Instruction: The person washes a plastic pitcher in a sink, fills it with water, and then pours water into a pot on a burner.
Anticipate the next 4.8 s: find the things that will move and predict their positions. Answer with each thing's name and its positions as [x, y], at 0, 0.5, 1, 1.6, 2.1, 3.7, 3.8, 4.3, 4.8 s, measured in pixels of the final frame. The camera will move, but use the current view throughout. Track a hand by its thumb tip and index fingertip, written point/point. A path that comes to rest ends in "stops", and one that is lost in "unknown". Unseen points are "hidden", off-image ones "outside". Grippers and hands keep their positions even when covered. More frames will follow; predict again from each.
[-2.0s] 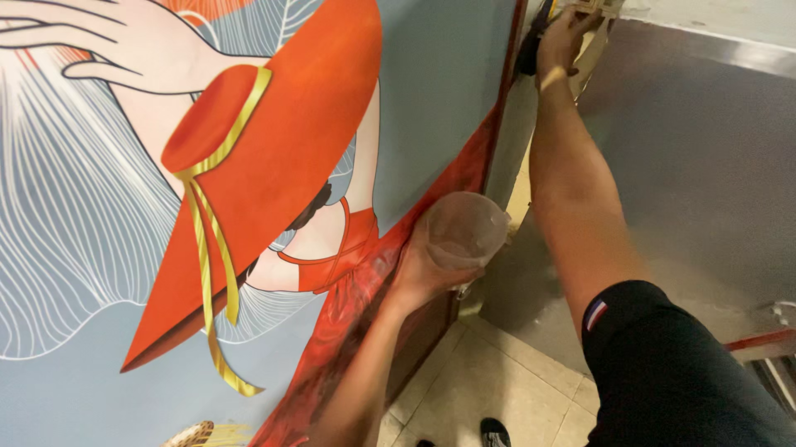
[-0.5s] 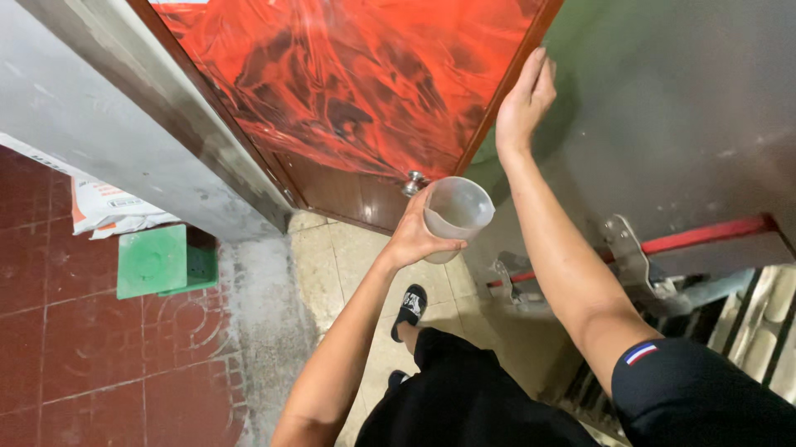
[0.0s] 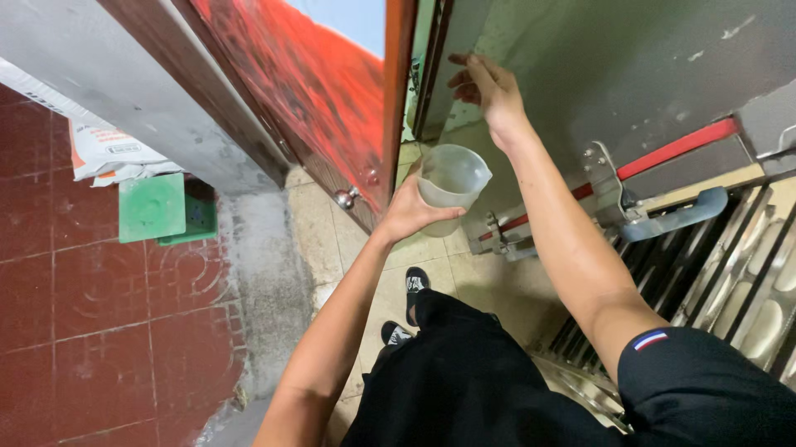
translucent plastic pitcher: [449, 186] [387, 76] outside outside outside outside stops
left hand: [461, 216]/[449, 162] [382, 52]/[367, 50] outside outside outside outside outside outside outside
right hand: [475, 58]/[455, 56] [420, 33]/[414, 52] outside outside outside outside outside outside outside

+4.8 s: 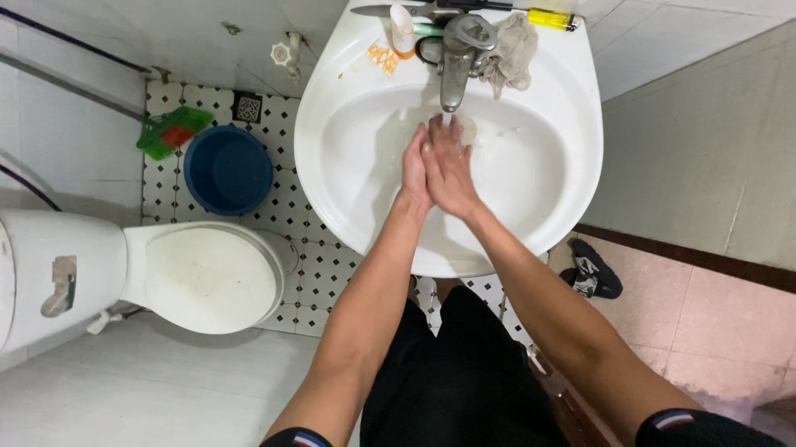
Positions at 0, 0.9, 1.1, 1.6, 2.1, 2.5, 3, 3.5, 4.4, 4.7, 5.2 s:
translucent plastic pitcher: [417, 139] [429, 163] [433, 160] [424, 178] [429, 170] [437, 175] [420, 151] [423, 153] [421, 143] [426, 135] [418, 136]
grey cleaning cloth: [511, 52] [511, 52] [503, 60] [432, 141] [454, 140] [433, 120] [474, 165] [419, 159] [412, 144] [423, 137] [404, 133]
left hand: [424, 128]/[447, 114] [435, 150]/[402, 120] [454, 154]/[418, 110] [441, 175]/[399, 129] [435, 199]/[416, 124] [448, 199]/[418, 132] [408, 122]/[389, 143] [405, 131]/[402, 140] [396, 118]/[383, 132] [399, 134]/[373, 128] [404, 130]/[394, 135]
right hand: [429, 139]/[436, 116] [440, 121]/[437, 114] [491, 85]/[499, 63] [430, 149]/[437, 126] [450, 139]/[444, 144] [426, 127]/[422, 129] [467, 156]/[463, 170] [408, 155]/[403, 140] [398, 161]/[391, 143] [413, 150]/[408, 130] [407, 123]/[400, 125]

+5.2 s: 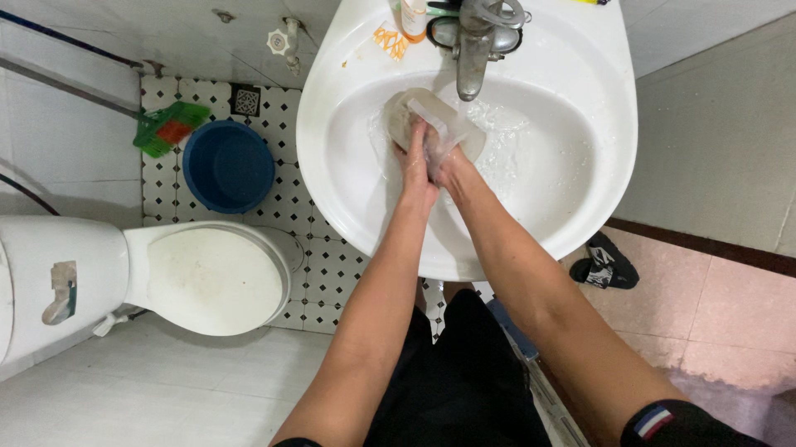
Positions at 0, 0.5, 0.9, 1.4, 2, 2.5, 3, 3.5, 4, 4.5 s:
translucent plastic pitcher: [433, 128] [443, 133] [424, 133] [454, 128] [450, 133] [439, 119] [440, 132] [431, 134] [436, 128] [432, 134]
grey cleaning cloth: [417, 124] [439, 152] [415, 134] [444, 148] [442, 130] [436, 111] [433, 109] [426, 113] [437, 156] [469, 140]
left hand: [418, 122]/[406, 127] [420, 117]/[405, 134] [409, 122]/[422, 137] [413, 113]/[453, 123] [417, 121]/[435, 144] [403, 99]/[431, 126] [401, 113]/[432, 128] [397, 114]/[428, 120] [412, 103]/[421, 123] [426, 111]/[391, 147]
right hand: [420, 114]/[412, 116] [429, 171]/[422, 146] [396, 151]/[400, 128] [447, 162]/[446, 151] [432, 152]/[432, 147] [425, 142]/[425, 137] [409, 126]/[413, 120] [415, 143]/[416, 130] [455, 156]/[457, 153] [468, 166]/[473, 165]

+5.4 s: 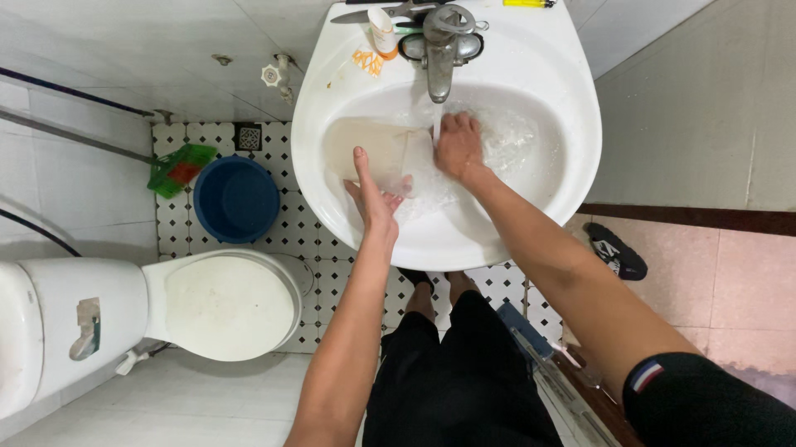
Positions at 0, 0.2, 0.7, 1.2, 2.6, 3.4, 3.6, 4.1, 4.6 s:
translucent plastic pitcher: [373, 156] [419, 159] [445, 135] [427, 140] [410, 154] [416, 158] [417, 157] [422, 153] [413, 155]
grey cleaning cloth: [460, 120] [480, 130] [503, 56] [498, 67] [498, 67] [457, 174] [460, 146] [452, 182] [472, 151]
left hand: [361, 154]/[353, 175] [373, 153]/[412, 164] [402, 140]/[447, 151] [398, 154]/[417, 173] [432, 174]/[376, 151] [423, 179]/[415, 137] [411, 178]/[413, 137] [413, 168]/[410, 132] [414, 168]/[421, 134]
right hand: [432, 139]/[438, 124] [471, 162]/[465, 138] [504, 69]/[520, 35] [459, 133]/[456, 121] [462, 119]/[463, 109] [447, 162]/[454, 175] [448, 149]/[466, 155] [446, 168]/[442, 181] [459, 160]/[465, 162]

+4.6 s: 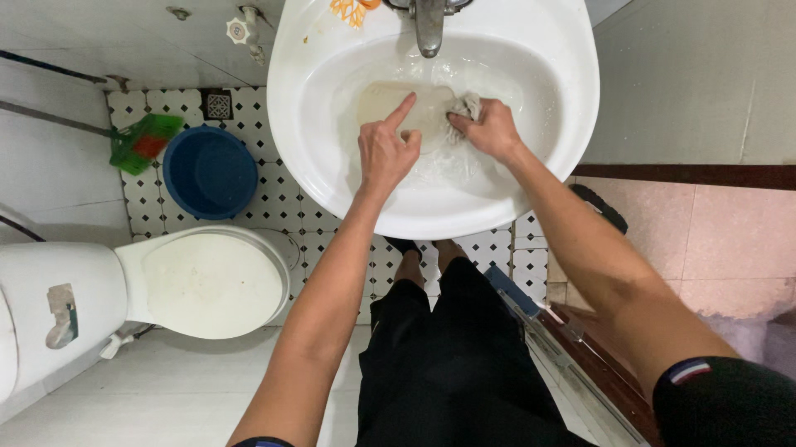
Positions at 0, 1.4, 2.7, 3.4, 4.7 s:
translucent plastic pitcher: [404, 117] [402, 107] [404, 112] [418, 132] [411, 119]
grey cleaning cloth: [465, 112] [453, 118] [484, 105] [420, 84] [504, 4]
left hand: [406, 132]/[413, 93] [400, 97]/[403, 77] [404, 108]/[405, 83] [423, 101]/[417, 90] [388, 98]/[388, 93]
right hand: [451, 122]/[458, 124] [471, 132]/[463, 112] [482, 116]/[489, 101] [444, 97]/[440, 91] [495, 7]/outside

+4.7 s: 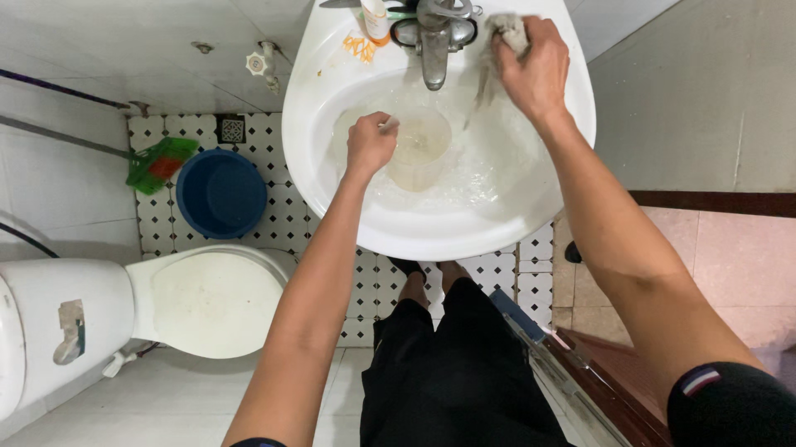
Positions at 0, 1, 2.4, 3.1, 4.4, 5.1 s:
translucent plastic pitcher: [414, 147] [415, 161] [431, 141] [407, 163] [339, 134] [332, 141]
metal faucet lever: [448, 6] hidden hidden hidden [426, 17] [439, 34]
left hand: [393, 127]/[393, 122] [379, 150]/[386, 158] [409, 148]/[394, 136] [377, 146]/[365, 146] [348, 141]/[289, 89] [359, 162]/[307, 84]
right hand: [492, 46]/[514, 28] [404, 100]/[400, 95] [455, 111]/[450, 113] [435, 135]/[420, 132] [438, 24]/[436, 5] [446, 135]/[462, 171]

